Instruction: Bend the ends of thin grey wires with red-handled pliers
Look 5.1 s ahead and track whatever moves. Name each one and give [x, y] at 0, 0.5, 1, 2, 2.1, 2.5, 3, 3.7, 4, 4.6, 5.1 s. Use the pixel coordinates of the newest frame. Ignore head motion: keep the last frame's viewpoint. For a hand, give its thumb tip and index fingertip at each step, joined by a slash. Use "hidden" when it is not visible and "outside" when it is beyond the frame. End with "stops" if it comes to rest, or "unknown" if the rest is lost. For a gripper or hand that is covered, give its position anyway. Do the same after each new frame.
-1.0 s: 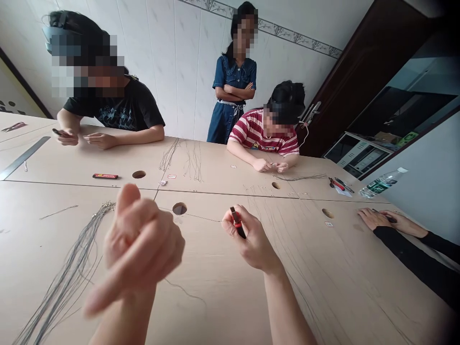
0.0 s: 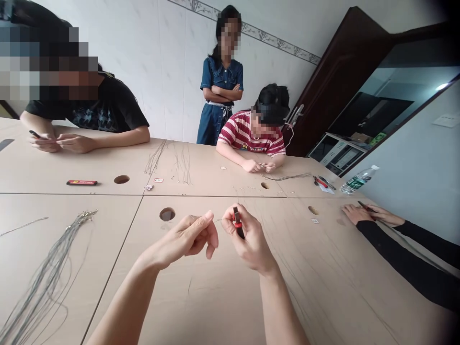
red-handled pliers: [238, 223] [236, 222] [228, 228] [232, 223] [232, 223] [232, 223] [231, 223] [228, 217] [225, 219] [219, 217] [217, 218]
thin grey wire: [218, 220] [216, 219] [192, 218] [213, 223] [213, 225] [212, 224] [212, 222] [209, 215] [210, 217] [201, 208] [204, 207]
left hand: [215, 212]/[215, 252] [218, 244]/[206, 293] [133, 185]/[162, 183] [209, 223]/[212, 230] [209, 224]/[211, 231] [209, 222]/[209, 230] [208, 219]/[207, 229] [206, 212]/[204, 223] [208, 213]/[206, 225] [202, 205]/[199, 216] [204, 207]/[205, 214]
right hand: [224, 221]/[229, 229] [223, 220]/[226, 227] [215, 224]/[220, 232] [218, 221]/[222, 229] [217, 222]/[222, 231] [216, 221]/[220, 232] [217, 221]/[221, 230] [216, 217]/[215, 216] [214, 218]/[218, 225] [218, 227]/[213, 220] [218, 228]/[215, 224]

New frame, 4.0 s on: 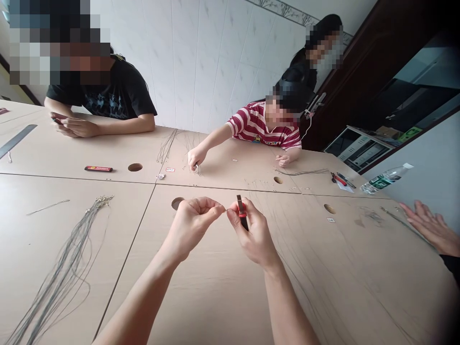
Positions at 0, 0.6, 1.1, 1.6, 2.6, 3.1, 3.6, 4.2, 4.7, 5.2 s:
red-handled pliers: [242, 213] [233, 210] [232, 211] [232, 211] [238, 211] [239, 210] [234, 211] [243, 208] stops
thin grey wire: [226, 210] [217, 200] [219, 198] [222, 199] [228, 207] [229, 209] [224, 202] [227, 207] [227, 208] [227, 210]
left hand: [224, 206]/[221, 217] [218, 197]/[215, 208] [220, 198]/[220, 206] [223, 199]/[223, 207] [227, 207]/[204, 223] [226, 210]/[204, 224] [225, 203]/[223, 211] [227, 206]/[224, 214] stops
right hand: [230, 210]/[234, 218] [232, 219]/[228, 213] [232, 221]/[230, 217] [233, 217]/[233, 219] [237, 215]/[236, 220] [238, 215]/[232, 215] [233, 218]/[228, 217] [229, 208]/[231, 217] stops

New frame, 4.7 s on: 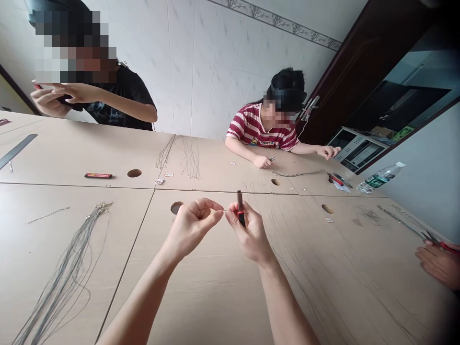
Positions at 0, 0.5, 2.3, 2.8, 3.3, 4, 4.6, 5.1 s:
red-handled pliers: [241, 210] [241, 212] [267, 201] [262, 213] [241, 221] [262, 226] [262, 215] [242, 217]
thin grey wire: [224, 210] [224, 212] [193, 217] [236, 214] [183, 214] [236, 221] [238, 212] [205, 208]
right hand: [227, 211]/[231, 220] [227, 212]/[232, 220] [254, 200]/[256, 209] [245, 210]/[248, 220] [226, 219]/[232, 230] [244, 219]/[247, 231] [247, 210]/[249, 222] [228, 213]/[231, 221]

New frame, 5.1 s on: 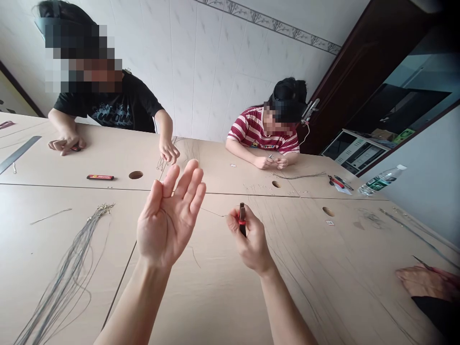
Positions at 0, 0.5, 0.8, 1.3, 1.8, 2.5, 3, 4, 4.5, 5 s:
red-handled pliers: [243, 220] [242, 225] [245, 224] [243, 225] [242, 220] [229, 217] [229, 217] [234, 218] stops
thin grey wire: [207, 211] [226, 218] [226, 220] [224, 224] [224, 219] [218, 209] [220, 209] [225, 216] [224, 214] [224, 212]
left hand: [160, 180]/[176, 172] [222, 206]/[226, 226] [213, 218]/[218, 232] [214, 222]/[218, 229] [217, 215]/[216, 223] [217, 209]/[216, 219] [219, 210]/[218, 221] [222, 216]/[200, 227] [221, 211]/[213, 226] [222, 208]/[218, 219]
right hand: [230, 217]/[233, 224] [229, 219]/[234, 229] [231, 219]/[233, 229] [227, 221]/[232, 231] [228, 218]/[230, 223] [231, 226]/[225, 221] [230, 221]/[228, 226] [232, 221]/[233, 228] [230, 219]/[229, 225] [228, 217]/[227, 217]

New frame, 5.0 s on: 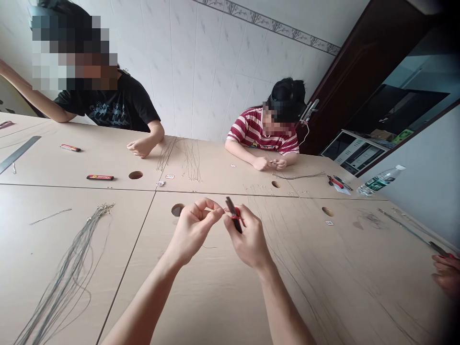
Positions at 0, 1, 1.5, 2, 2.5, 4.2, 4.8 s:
red-handled pliers: [235, 215] [244, 217] [248, 221] [247, 225] [247, 224] [305, 195] [238, 181]
thin grey wire: [224, 212] [227, 216] [226, 218] [228, 220] [227, 219] [311, 265] [262, 221]
left hand: [222, 208]/[218, 218] [224, 213]/[220, 222] [225, 216]/[208, 224] [228, 220]/[215, 227] [229, 217]/[212, 225] unknown
right hand: [228, 216]/[227, 217] [230, 217]/[233, 226] [234, 217]/[232, 216] [231, 223]/[227, 223] [230, 221]/[228, 222] [288, 185]/[286, 186] [235, 185]/[238, 184]

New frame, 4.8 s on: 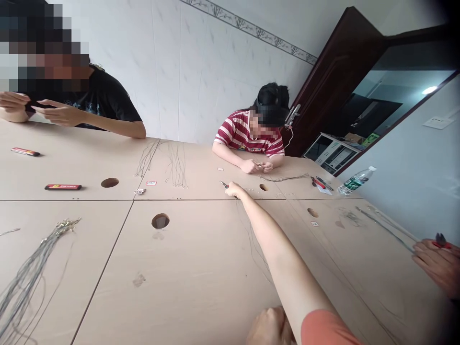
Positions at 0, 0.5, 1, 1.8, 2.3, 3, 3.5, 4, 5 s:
red-handled pliers: [226, 186] [228, 184] [234, 188] [250, 190] [247, 188] [246, 189] [251, 187] [259, 187] [248, 212]
thin grey wire: [250, 240] [247, 238] [255, 248] stops
left hand: [293, 329]/[294, 340] [290, 315]/[284, 325] [282, 301]/[287, 331] [287, 305]/[294, 327] unknown
right hand: [223, 190]/[226, 189] [225, 188]/[228, 187] [231, 192]/[234, 190] [246, 193]/[252, 191] [243, 192]/[249, 189] [242, 192]/[247, 191] [245, 190]/[250, 190] [248, 184]/[258, 191] [234, 212]/[246, 219]

